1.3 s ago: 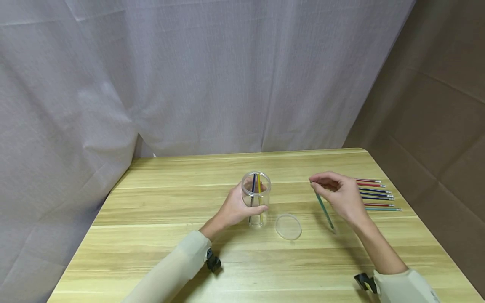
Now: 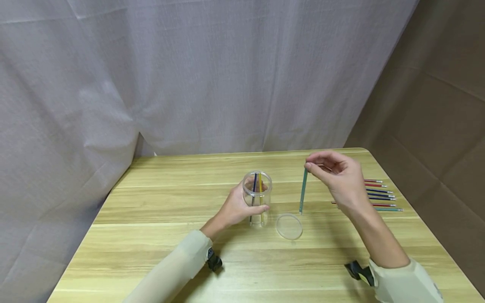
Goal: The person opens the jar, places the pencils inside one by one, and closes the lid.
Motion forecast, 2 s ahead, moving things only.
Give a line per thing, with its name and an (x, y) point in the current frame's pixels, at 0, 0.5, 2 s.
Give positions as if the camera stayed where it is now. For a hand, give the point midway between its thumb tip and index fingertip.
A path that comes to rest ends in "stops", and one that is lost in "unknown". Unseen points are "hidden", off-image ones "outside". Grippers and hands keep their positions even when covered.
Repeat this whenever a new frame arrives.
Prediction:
teal pencil: (303, 189) (297, 179) (268, 160)
right hand: (314, 163) (311, 150) (280, 129)

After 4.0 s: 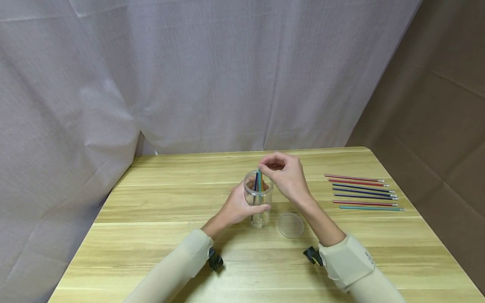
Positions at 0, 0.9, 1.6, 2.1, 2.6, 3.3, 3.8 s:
right hand: (268, 165) (267, 169) (266, 174) (266, 174) (297, 168) (348, 199) (351, 207)

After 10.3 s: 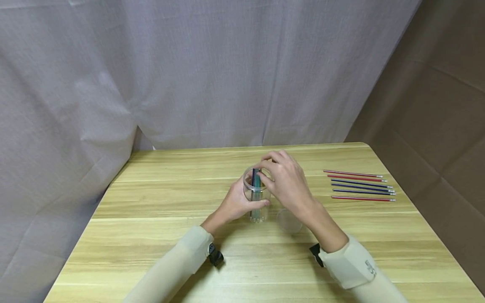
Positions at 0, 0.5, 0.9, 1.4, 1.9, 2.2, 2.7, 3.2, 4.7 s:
red pencil: (363, 199) (363, 199) (363, 199) (363, 199) (363, 199) (363, 199) (363, 199) (364, 200) (342, 201)
right hand: (265, 172) (267, 170) (281, 167) (335, 182) (341, 193) (340, 194) (342, 195) (342, 195) (324, 188)

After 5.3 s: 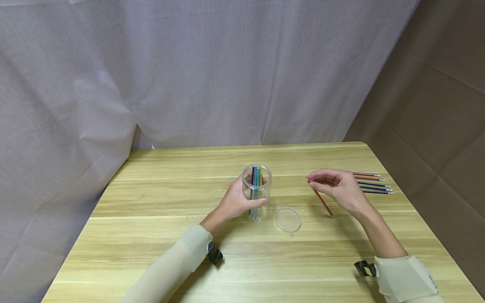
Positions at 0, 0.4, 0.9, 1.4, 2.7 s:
red pencil: (320, 197) (308, 197) (302, 187) (291, 170) (266, 164)
right hand: (316, 181) (315, 176) (313, 163) (310, 143) (285, 142)

